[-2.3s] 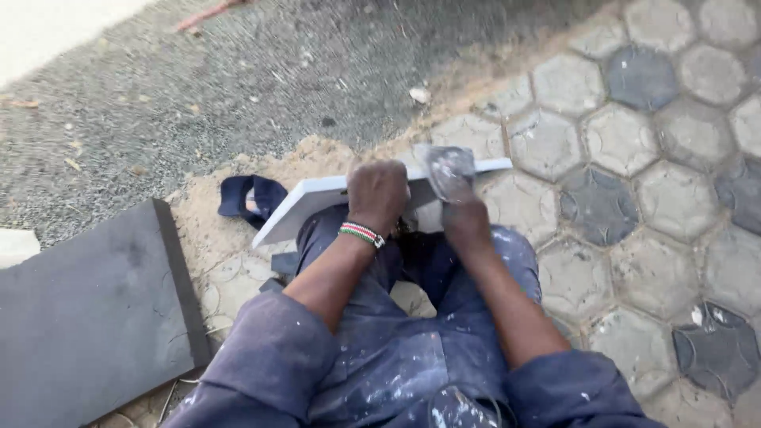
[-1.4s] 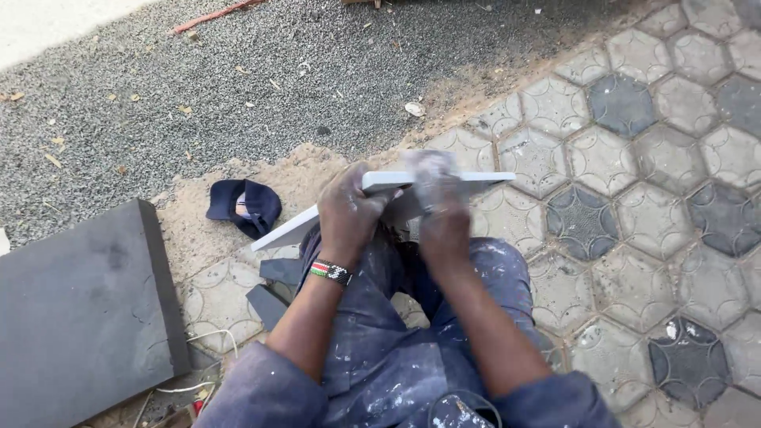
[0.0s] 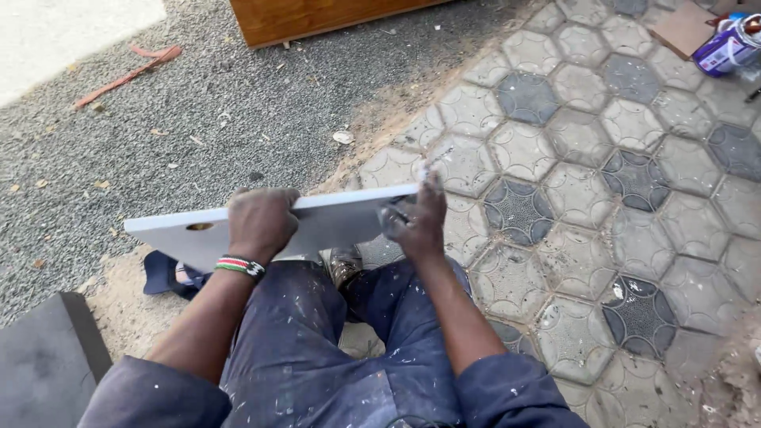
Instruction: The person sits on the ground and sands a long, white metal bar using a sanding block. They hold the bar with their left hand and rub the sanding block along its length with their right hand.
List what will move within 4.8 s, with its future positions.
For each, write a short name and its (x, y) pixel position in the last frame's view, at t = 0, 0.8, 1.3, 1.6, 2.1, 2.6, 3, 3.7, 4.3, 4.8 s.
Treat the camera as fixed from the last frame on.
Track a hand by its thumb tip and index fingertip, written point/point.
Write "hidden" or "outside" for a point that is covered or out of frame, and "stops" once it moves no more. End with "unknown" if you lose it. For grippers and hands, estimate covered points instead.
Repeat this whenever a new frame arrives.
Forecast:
white flat panel: (291, 224) (399, 246) (370, 264) (360, 249) (333, 249) (329, 247) (328, 250) (329, 255) stops
gray sandpaper sheet: (419, 190) (372, 251) (376, 278) (376, 267) (372, 262) (434, 224) (381, 231) (401, 247) (395, 251) (386, 252)
left hand: (286, 211)/(295, 210) (307, 224)/(301, 218) (327, 261)/(320, 245) (330, 258)/(323, 243) (333, 244)/(328, 231) (341, 237)/(334, 225) (372, 248)/(370, 230) (380, 255)/(378, 240) (387, 262)/(383, 242) (378, 260)/(367, 249)
right hand: (382, 208)/(419, 166) (355, 247)/(376, 244) (362, 265)/(378, 262) (359, 257)/(376, 237) (361, 246)/(376, 224) (458, 206)/(465, 198) (370, 254)/(381, 225) (401, 264)/(400, 252) (385, 263)/(390, 248) (378, 272)/(382, 262)

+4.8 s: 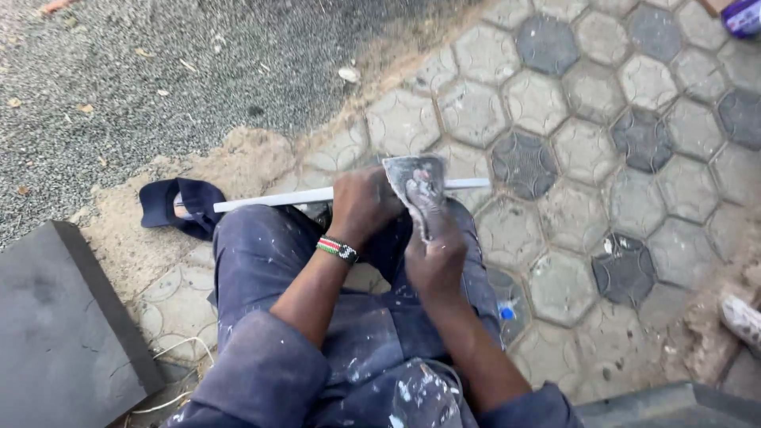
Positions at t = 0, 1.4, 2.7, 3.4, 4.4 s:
white flat panel: (354, 194) (364, 192) (356, 195) (365, 198) (365, 208)
gray sandpaper sheet: (417, 187) (467, 189) (437, 192) (457, 191) (454, 185)
left hand: (403, 197)/(392, 185) (415, 194)/(409, 176) (412, 203)/(404, 196) (428, 202)/(420, 186) (447, 240)/(426, 185)
right hand: (409, 206)/(412, 197) (465, 191)/(472, 184) (427, 211)/(425, 200) (460, 197)/(458, 196) (456, 196)/(456, 180)

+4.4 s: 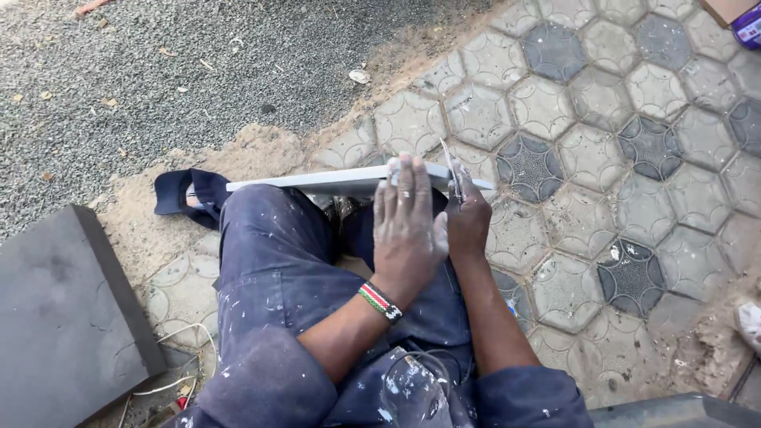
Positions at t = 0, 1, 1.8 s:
white flat panel: (363, 183) (335, 182) (337, 180)
gray sandpaper sheet: (452, 170) (453, 173) (438, 163)
left hand: (441, 219)/(421, 161) (405, 186)/(382, 169) (383, 182)/(382, 175)
right hand: (453, 180)/(454, 166) (453, 186)/(455, 170) (409, 195)/(395, 165)

